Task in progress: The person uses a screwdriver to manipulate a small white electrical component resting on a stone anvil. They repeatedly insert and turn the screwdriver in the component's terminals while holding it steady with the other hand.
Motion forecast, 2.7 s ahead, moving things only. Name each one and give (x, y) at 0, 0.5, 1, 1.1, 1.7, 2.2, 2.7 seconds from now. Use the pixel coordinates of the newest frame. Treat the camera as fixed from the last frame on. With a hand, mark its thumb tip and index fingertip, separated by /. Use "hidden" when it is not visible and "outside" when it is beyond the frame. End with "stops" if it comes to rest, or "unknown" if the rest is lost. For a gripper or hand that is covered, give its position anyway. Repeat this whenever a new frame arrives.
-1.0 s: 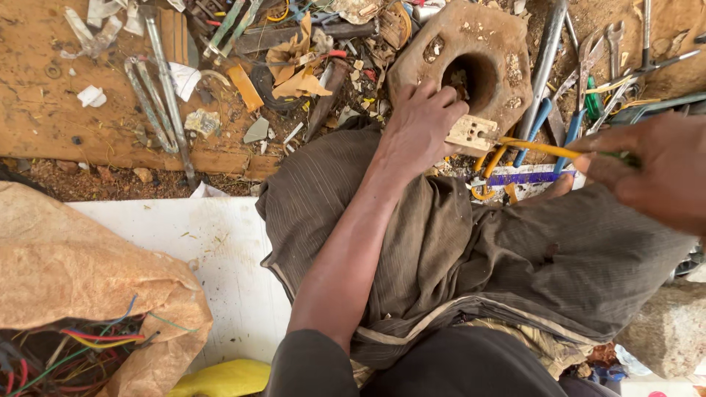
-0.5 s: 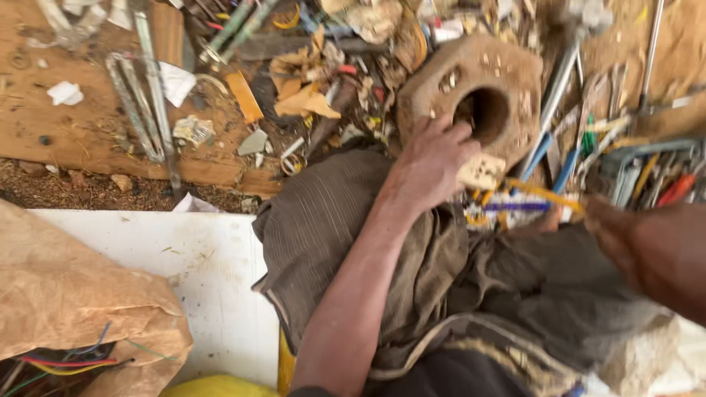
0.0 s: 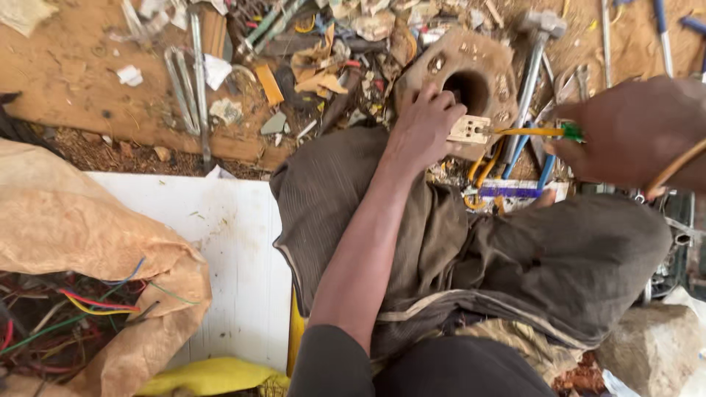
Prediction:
small white electrical socket component: (470, 130) (461, 122) (467, 115) (464, 113) hidden hidden (455, 102)
screwdriver with yellow shaft and green handle: (557, 132) (559, 125) (581, 113) (566, 127) (520, 153) (502, 163) (497, 163)
left hand: (464, 156)/(466, 109) (453, 143)/(449, 106) (454, 132)/(464, 98) (445, 125)/(463, 97) (480, 90)/(456, 94) (480, 80)/(459, 93) (454, 73)/(436, 89)
right hand: (564, 145)/(573, 127) (688, 102)/(627, 103) (633, 89)/(599, 99) (606, 119)/(587, 122) (541, 154)/(518, 154) (522, 167)/(508, 167) (526, 175)/(508, 173)

